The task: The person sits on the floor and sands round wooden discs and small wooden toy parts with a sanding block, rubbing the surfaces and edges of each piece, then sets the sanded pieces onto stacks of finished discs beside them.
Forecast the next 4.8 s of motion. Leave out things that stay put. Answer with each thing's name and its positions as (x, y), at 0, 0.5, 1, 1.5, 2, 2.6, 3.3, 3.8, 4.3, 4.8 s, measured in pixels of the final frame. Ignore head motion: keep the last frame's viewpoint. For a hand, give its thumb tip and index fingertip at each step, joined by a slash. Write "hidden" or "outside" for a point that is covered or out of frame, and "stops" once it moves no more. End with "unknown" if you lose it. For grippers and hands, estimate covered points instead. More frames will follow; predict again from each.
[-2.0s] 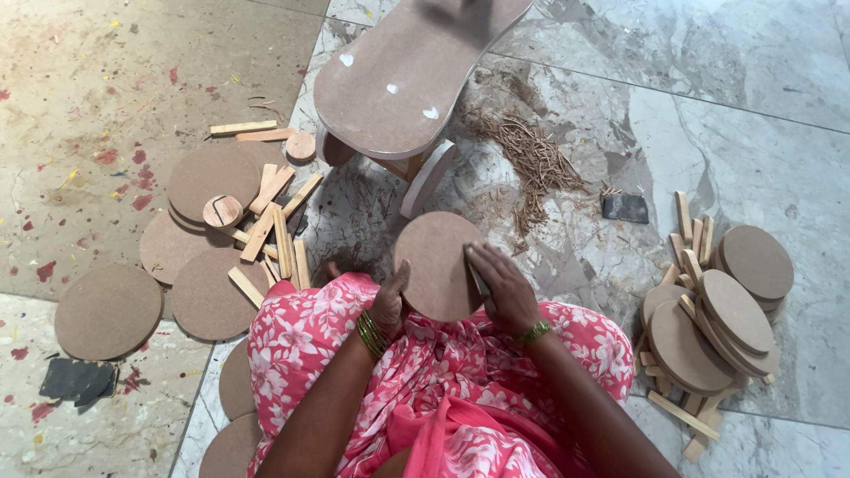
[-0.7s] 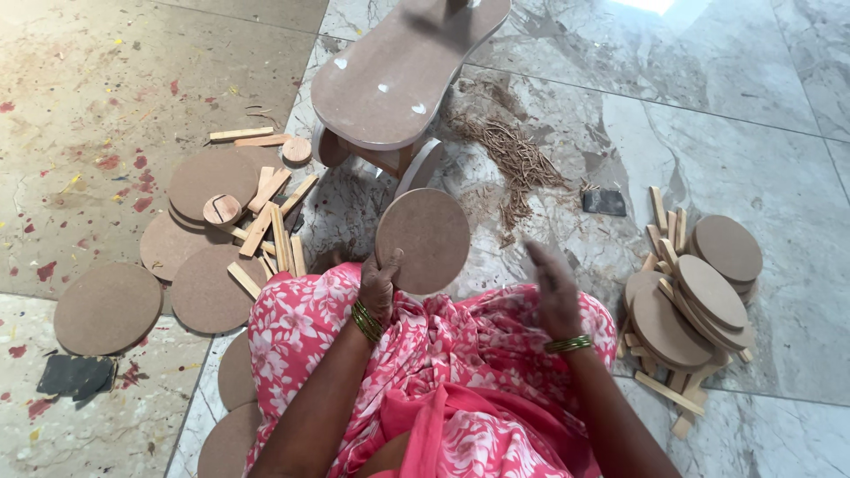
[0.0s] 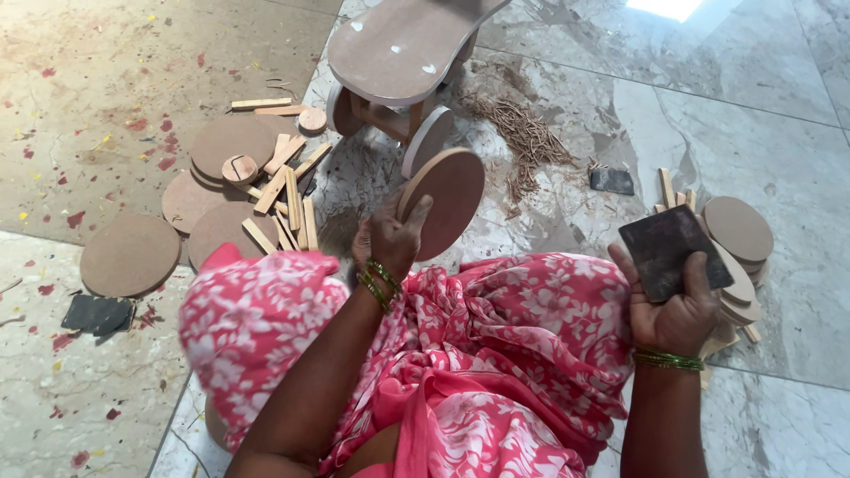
round brown wooden disc: (442, 203) (478, 197) (490, 227) (484, 249) (492, 242) (488, 241) (480, 252) (496, 255) (498, 258) (484, 254)
dark folded sandpaper pad: (673, 252) (616, 241) (544, 189) (493, 230) (506, 224) hidden hidden hidden hidden (520, 245)
left hand: (427, 199)/(425, 184) (476, 185)/(469, 173) (487, 230)/(483, 218) (475, 255)/(473, 256) (480, 258)/(487, 239) (477, 257)/(484, 236) (471, 273)/(473, 256) (485, 277)/(488, 262) (490, 276)/(492, 259) (483, 257)/(476, 246)
right hand: (704, 257)/(687, 230) (640, 234)/(622, 209) (545, 191)/(536, 171) (485, 236)/(485, 207) (523, 212)/(506, 212) (509, 215)/(496, 226) (509, 210)/(503, 222) (527, 207)/(519, 218) (530, 208)/(522, 217) (531, 208)/(505, 212)

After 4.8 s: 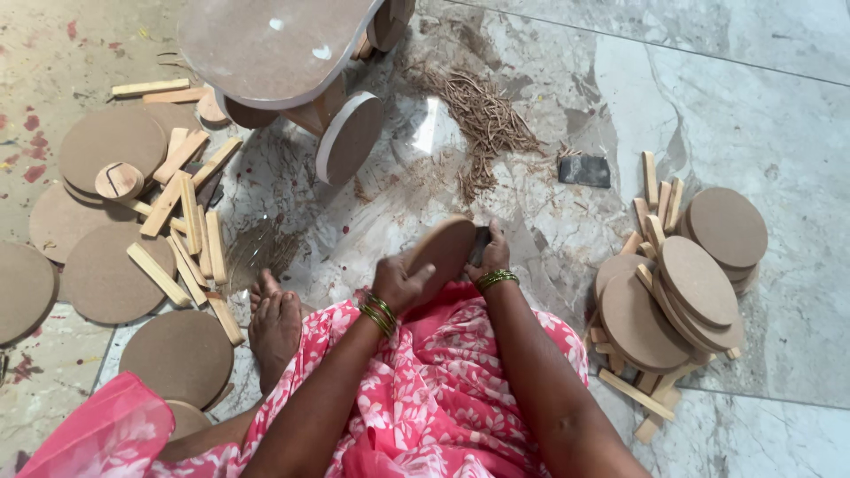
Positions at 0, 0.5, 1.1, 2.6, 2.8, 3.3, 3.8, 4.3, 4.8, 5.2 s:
round brown wooden disc: (437, 259) (436, 221) (457, 188) (413, 225) (420, 227) (409, 229) (431, 251) (424, 259) (411, 235) (403, 220)
dark folded sandpaper pad: (479, 246) (497, 227) (515, 222) (404, 268) (424, 227) (411, 232) (460, 209) (455, 213) (414, 224) (390, 245)
left hand: (434, 266)/(428, 250) (392, 243)/(381, 272) (379, 270)/(359, 273) (386, 201)/(409, 215) (396, 226)/(409, 218) (413, 263)/(423, 233) (419, 283)/(428, 258) (412, 275)/(426, 259) (390, 233)/(406, 224) (372, 219)/(395, 213)
right hand: (491, 205)/(464, 207) (485, 203)/(471, 195) (512, 186)/(492, 172) (403, 270)/(399, 243) (407, 239)/(415, 199) (400, 227)/(397, 187) (454, 197)/(459, 183) (440, 203)/(450, 179) (405, 225)/(412, 188) (388, 244)/(386, 204)

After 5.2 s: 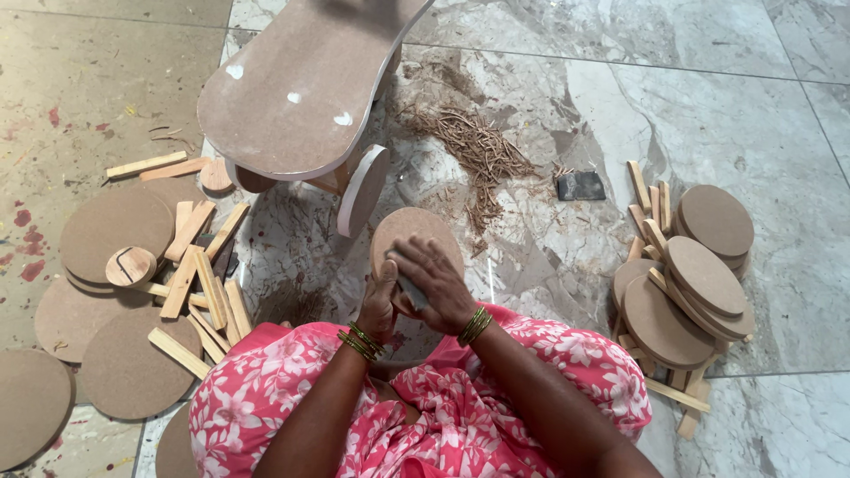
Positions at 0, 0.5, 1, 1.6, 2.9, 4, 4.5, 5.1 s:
round brown wooden disc: (417, 258) (423, 260) (433, 264) (399, 290) (392, 308) (404, 290) (380, 292) (369, 298)
dark folded sandpaper pad: (412, 285) (414, 287) (497, 250) (365, 316) (384, 297) (376, 304) (378, 317) (368, 318)
left hand: (389, 262)/(407, 251) (392, 263)/(410, 249) (388, 254)/(389, 240) (348, 337)/(348, 289) (387, 292)/(381, 255) (377, 285)/(381, 246) (409, 295)/(404, 263) (328, 292)/(355, 262)
right hand: (408, 284)/(402, 246) (409, 286)/(406, 246) (477, 249)/(471, 239) (350, 352)/(343, 299) (377, 316)/(367, 266) (369, 327)/(360, 275) (375, 343)/(360, 293) (361, 342)/(348, 292)

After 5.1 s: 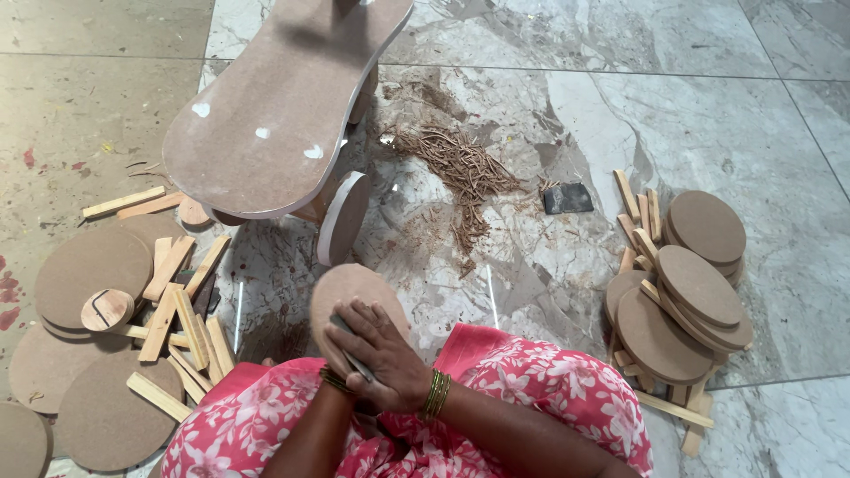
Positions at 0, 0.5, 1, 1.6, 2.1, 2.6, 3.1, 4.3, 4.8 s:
round brown wooden disc: (360, 323) (352, 321) (368, 324) (369, 323) (383, 330) (389, 330) (377, 319) (408, 314) (413, 297)
dark folded sandpaper pad: (356, 348) (366, 333) (384, 299) (383, 302) (386, 303) (374, 335) (363, 341) hidden (471, 299)
left hand: (318, 319)/(344, 286) (331, 310)/(369, 289) (350, 303)/(387, 278) (350, 301)/(382, 277) (380, 304)/(388, 273) (385, 316)/(366, 279) (343, 312)/(365, 281) (365, 278)/(371, 287) (555, 467)/(579, 429)
right hand: (349, 374)/(335, 321) (357, 352)/(349, 301) (372, 316)/(375, 270) (370, 322)/(372, 275) (373, 319)/(375, 270) (369, 351)/(358, 296) (362, 367)/(346, 314) (455, 294)/(418, 290) (447, 294)/(434, 286)

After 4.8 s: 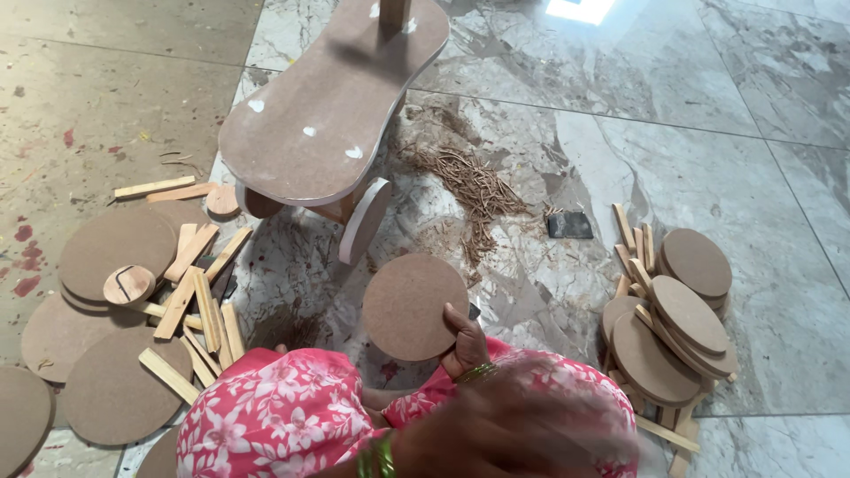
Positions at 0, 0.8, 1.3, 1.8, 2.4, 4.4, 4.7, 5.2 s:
round brown wooden disc: (416, 307) (420, 295) (412, 289) (414, 297) (409, 286) (562, 274) (686, 290) (693, 316)
dark folded sandpaper pad: (471, 313) (491, 282) (402, 320) (391, 445) (426, 290) (627, 301) (696, 307) (669, 322)
round brown wooden disc: (163, 459) (163, 459) (163, 459) (163, 459) (163, 459) (163, 459) (163, 459) outside
left hand: (560, 450)/(585, 414) (371, 293)/(390, 282) (371, 294)/(394, 284) (376, 296)/(389, 283) (364, 290)/(385, 274) (250, 309)/(239, 280) (177, 452)/(91, 458) (205, 441)/(155, 425)
right hand: (449, 306)/(436, 298) (511, 282)/(493, 270) (405, 332)/(389, 304) (499, 437)/(452, 439) (437, 311)/(421, 265) (599, 293)/(599, 290) (695, 300)/(697, 292) (677, 333)/(673, 301)

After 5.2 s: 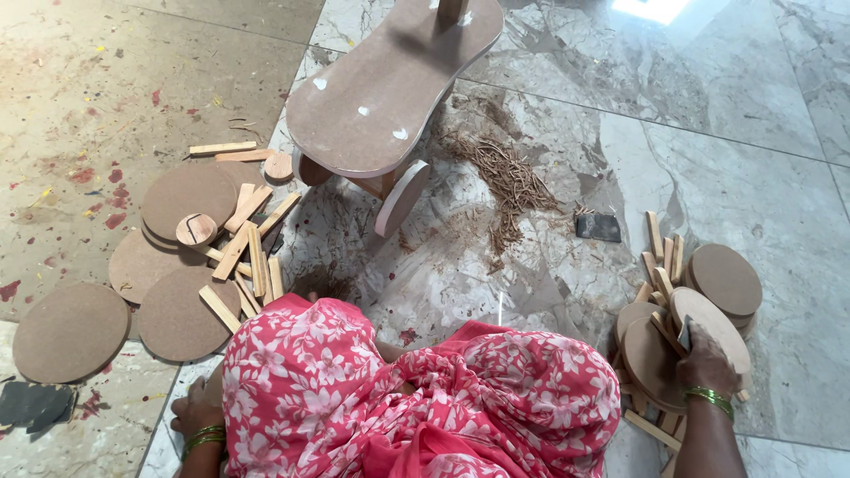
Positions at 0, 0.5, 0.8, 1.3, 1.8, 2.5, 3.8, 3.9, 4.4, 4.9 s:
dark folded sandpaper pad: (687, 335) (704, 318) (676, 287) (628, 279) (538, 281) (487, 295) (461, 288) (461, 305) (404, 350) (408, 351)
round brown wooden disc: (216, 404) (222, 403) (220, 395) (151, 347) (361, 257) (414, 295) (404, 301) (400, 300) (411, 289) (407, 290)
left hand: (240, 375)/(200, 355) (238, 382)/(214, 381) (234, 372)/(230, 376) (128, 347)/(108, 365) (357, 272)/(349, 263) (409, 277)/(396, 281) (396, 279)/(424, 281) (394, 278)/(423, 279) (382, 273)/(414, 264) (391, 269)/(431, 262)
right hand: (693, 346)/(695, 315) (704, 328)/(708, 306) (676, 296)/(679, 276) (630, 287)/(630, 267) (546, 282)/(535, 274) (489, 284)/(481, 283) (461, 293)/(461, 268) (458, 295)/(455, 268) (402, 369)/(387, 328) (388, 365)/(384, 303)

